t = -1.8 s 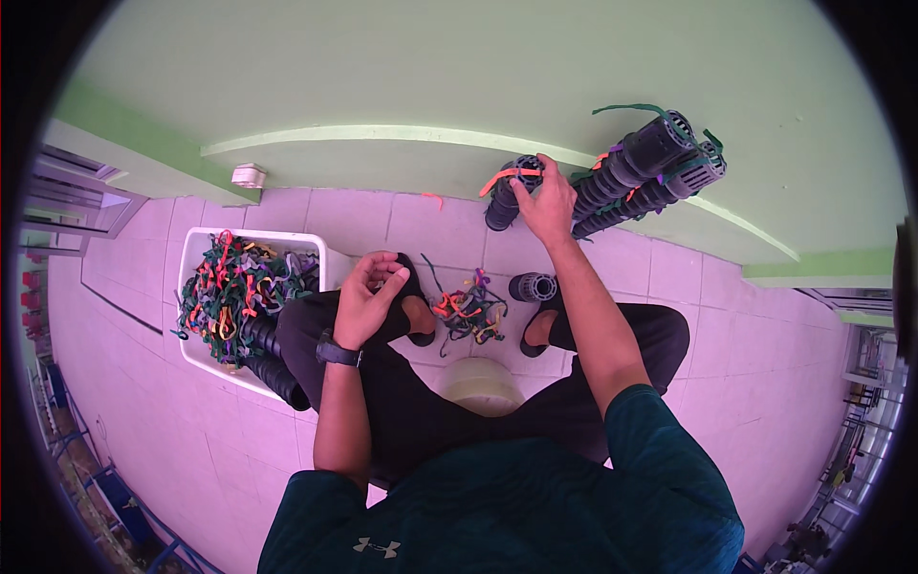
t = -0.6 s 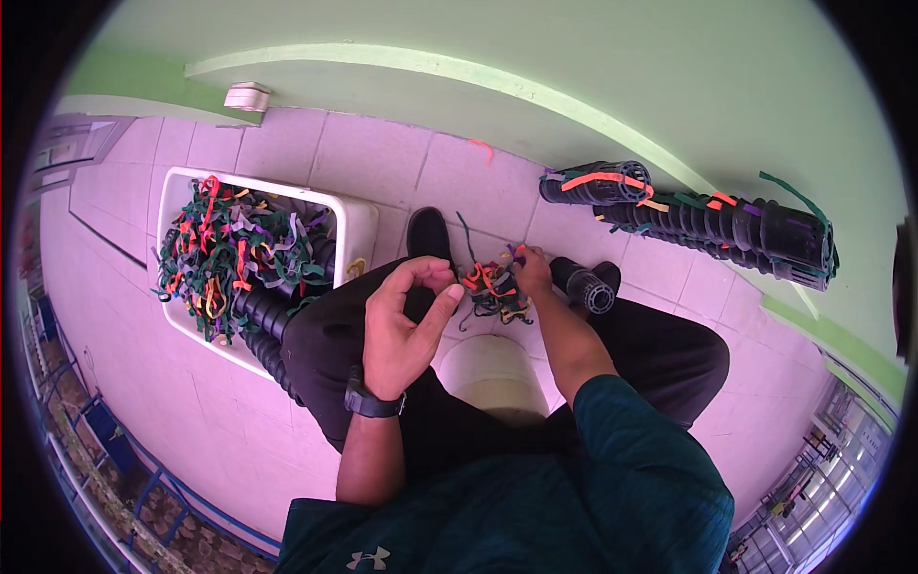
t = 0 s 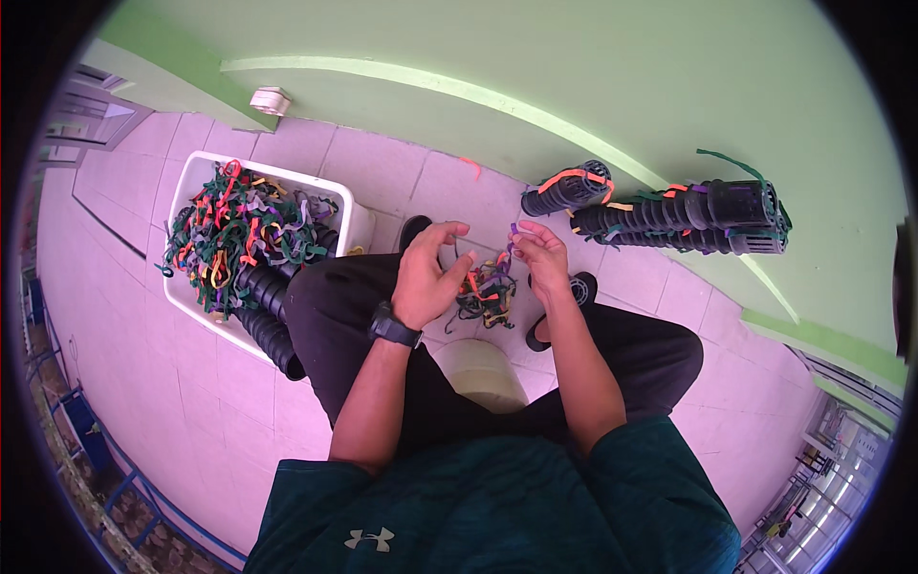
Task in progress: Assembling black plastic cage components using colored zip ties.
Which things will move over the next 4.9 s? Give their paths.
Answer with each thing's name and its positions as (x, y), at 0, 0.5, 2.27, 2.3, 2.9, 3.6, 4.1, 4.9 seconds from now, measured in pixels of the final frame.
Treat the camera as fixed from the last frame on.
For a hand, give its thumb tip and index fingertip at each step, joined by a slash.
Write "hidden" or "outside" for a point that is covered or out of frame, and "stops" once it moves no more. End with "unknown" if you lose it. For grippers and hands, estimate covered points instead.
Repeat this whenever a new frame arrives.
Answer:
purple tie strip: (508, 245) (600, 285) (630, 399) (632, 397) (577, 364) (600, 384) (627, 411) (623, 396)
dark gray slotted plastic cage: (577, 290) (577, 290) (609, 364) (611, 362) (516, 313) (512, 326) (510, 315) (532, 342)
left hand: (473, 254)/(464, 226) (518, 299)/(517, 312) (535, 291)/(543, 313) (535, 291)/(543, 314) (505, 311)/(518, 300) (482, 331)/(514, 309) (479, 320)/(510, 296) (506, 355)/(533, 325)
right hand: (516, 239)/(517, 227) (652, 264)/(656, 252) (607, 390)/(643, 367) (608, 387)/(644, 365) (540, 362)/(566, 322) (605, 360)/(602, 344) (674, 399)/(667, 387) (614, 373)/(612, 355)

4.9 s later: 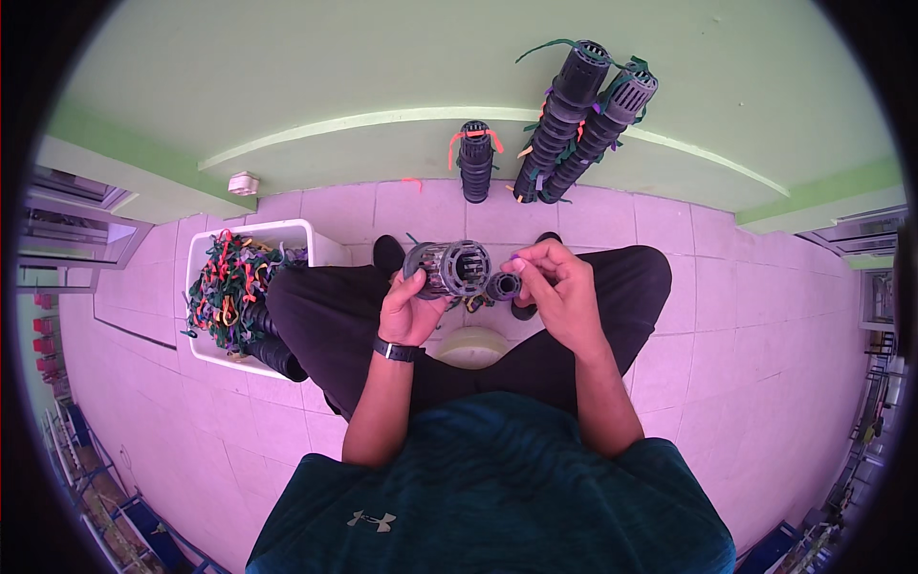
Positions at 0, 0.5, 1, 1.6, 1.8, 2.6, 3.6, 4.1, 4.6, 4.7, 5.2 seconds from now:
purple tie strip: (534, 273) (532, 259) (527, 264) (543, 268) (524, 270) (518, 287) (459, 310) (509, 268) hidden hidden hidden
dark gray slotted plastic cage: (449, 268) (455, 269) (459, 275) (467, 281) (469, 280) (473, 296) (460, 283) (444, 277) stops
left hand: (415, 274)/(435, 248) (431, 283)/(442, 248) (439, 287)/(449, 257) (447, 289)/(464, 256) (450, 289)/(467, 256) (450, 318)/(472, 273) (448, 286)/(461, 268) (424, 271)/(439, 261) stops
right hand: (524, 261)/(517, 248) (512, 250)/(510, 243) (512, 261)/(513, 252) (516, 266)/(516, 247) (520, 267)/(521, 249) (492, 309)/(483, 257) (480, 314)/(476, 306) (542, 260)/(533, 253) (478, 284)/(477, 276) (476, 285)/(474, 279) (468, 288)/(461, 288)

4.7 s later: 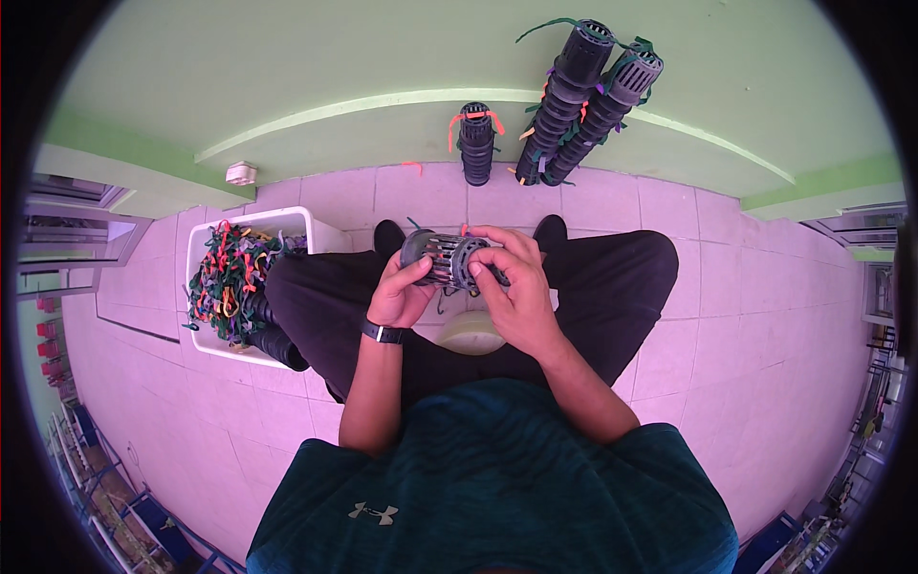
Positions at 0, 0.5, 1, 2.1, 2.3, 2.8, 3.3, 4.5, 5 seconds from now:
purple tie strip: hidden hidden hidden (464, 131) (464, 122) (468, 113) stops
dark gray slotted plastic cage: (446, 260) (445, 260) (447, 261) (484, 112) (476, 117) stops
black slotted plastic cage: (502, 268) (502, 268) (502, 268) (502, 268) (502, 268) (498, 265) (481, 240) (516, 234) (509, 229)
black slotted plastic cage: hidden hidden hidden hidden hidden hidden hidden (475, 293) (453, 230)
left hand: (421, 257)/(438, 241) (424, 260)/(435, 241) (424, 258)/(441, 242) (389, 231)/(383, 221) (384, 241)/(379, 233) (406, 237)/(400, 232) (457, 215)/(470, 226) (458, 264)/(476, 274) (419, 208)/(428, 216)
right hand: (477, 271)/(476, 264) (469, 274)/(461, 274) (466, 270)/(459, 268) (476, 124)/(510, 94) (471, 122)/(494, 98) (501, 280)/(512, 239) (495, 226)/(504, 245) (511, 246)/(537, 223) (444, 233)/(461, 222)

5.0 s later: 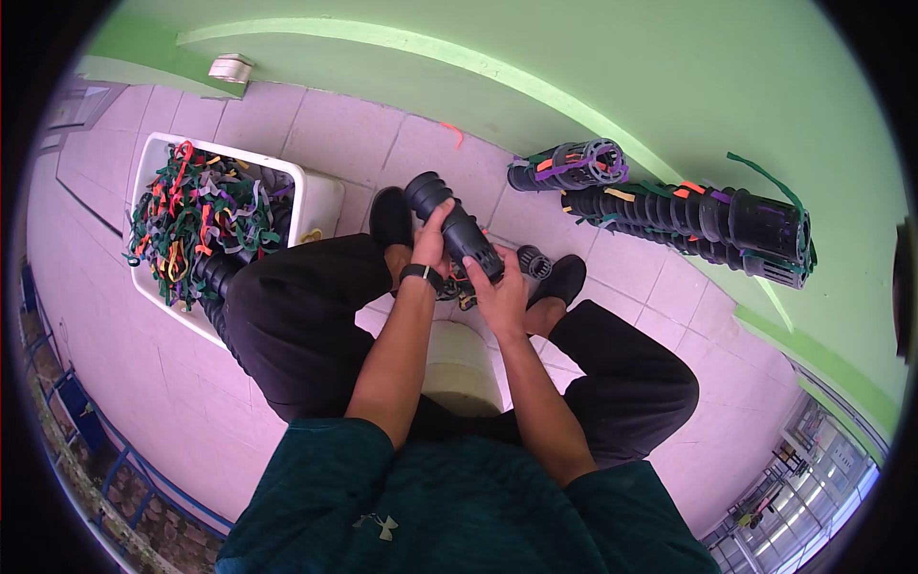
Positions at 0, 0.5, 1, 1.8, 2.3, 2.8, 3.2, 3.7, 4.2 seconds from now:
black slotted plastic cage: (475, 250) (509, 225) stops
black slotted plastic cage: hidden (456, 251) (446, 240) (478, 198) stops
black slotted plastic cage: hidden hidden hidden (451, 245) (563, 238) (548, 236) stops
black slotted plastic cage: hidden hidden hidden hidden (441, 233) (452, 264) (476, 292) (517, 322) (506, 299)
black slotted plastic cage: hidden hidden hidden hidden hidden (425, 244) (457, 261) (397, 230) (393, 235)
left hand: (444, 202)/(448, 210) (427, 217)/(437, 220) (399, 197)/(415, 204) (430, 212)/(436, 210) (411, 191)/(432, 201) (427, 230)/(435, 232) (461, 243)/(463, 249) (404, 193)/(393, 201) (363, 184)/(370, 212)
right hand: (468, 264)/(490, 251) (510, 232)/(537, 209) (445, 247)/(470, 237) (472, 232)/(466, 246) (550, 247)/(585, 244) (502, 246)/(506, 254) (477, 295)/(482, 303) (509, 339)/(542, 322) (489, 317)/(523, 295)

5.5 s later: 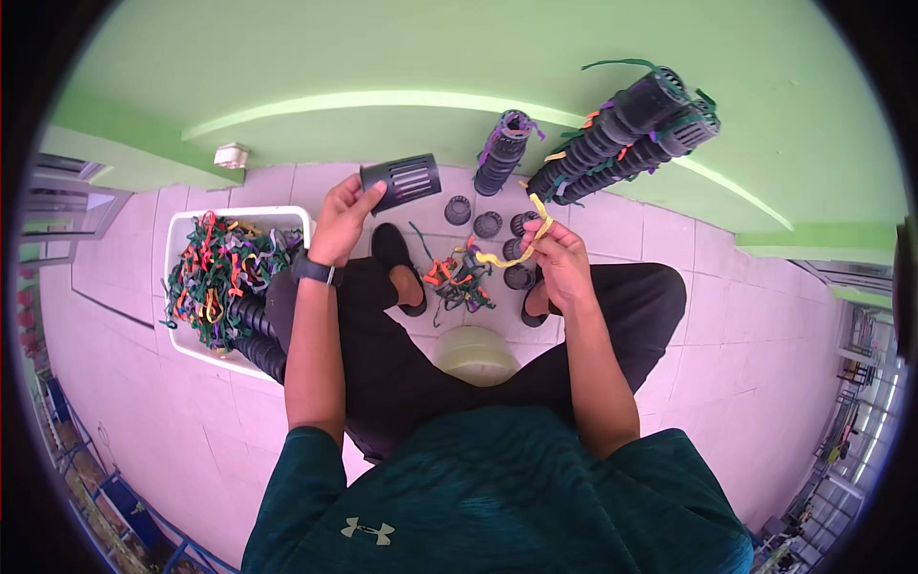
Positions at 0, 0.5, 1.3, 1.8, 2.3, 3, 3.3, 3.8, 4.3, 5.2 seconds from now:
black slotted plastic cage: (400, 182) (488, 295) (506, 312) (507, 315) (509, 318) (515, 317) (515, 322) (497, 320) (479, 306) (488, 301)
yellow tie strip: (526, 247) (618, 329) (592, 320) (589, 319) (592, 332) (603, 318) (594, 317) (548, 300) (531, 282) (528, 319)
left hand: (383, 183)/(390, 183) (449, 292)/(477, 265) (473, 323)/(492, 283) (480, 327)/(494, 296) (495, 332)/(511, 288) (494, 325)/(513, 286) (497, 330)/(510, 290) (459, 324)/(485, 290) (434, 297)/(460, 269) (463, 279)/(479, 274)
right hand: (535, 241)/(529, 224) (624, 291)/(601, 279) (586, 308)/(578, 287) (575, 316)/(581, 305) (576, 316)/(582, 299) (580, 310)/(588, 294) (566, 323)/(583, 286) (522, 328)/(524, 266) (527, 329)/(527, 316) (528, 323)/(529, 317)

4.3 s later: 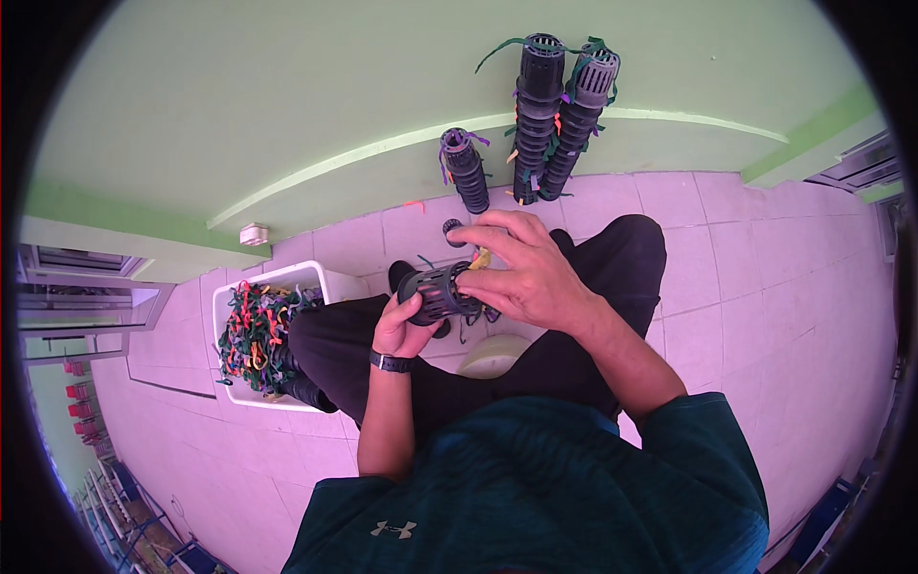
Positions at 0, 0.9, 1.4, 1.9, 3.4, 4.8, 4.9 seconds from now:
black slotted plastic cage: (440, 291) (450, 286) (442, 291) (444, 291) (444, 288) (446, 288) (455, 278)
yellow tie strip: (480, 260) (474, 287) (492, 275) hidden (477, 297) stops
left hand: (410, 296)/(433, 271) (433, 277)/(450, 271) (414, 281)/(436, 274) (414, 280)/(439, 270) (415, 279)/(432, 271) (424, 279)/(438, 272) (428, 276)/(424, 271)
right hand: (475, 296)/(467, 283) (473, 290)/(475, 286) (530, 237)/(512, 229) (474, 300)/(467, 292) (504, 281)/(489, 275) (462, 315)/(458, 304) (463, 315)/(461, 297)

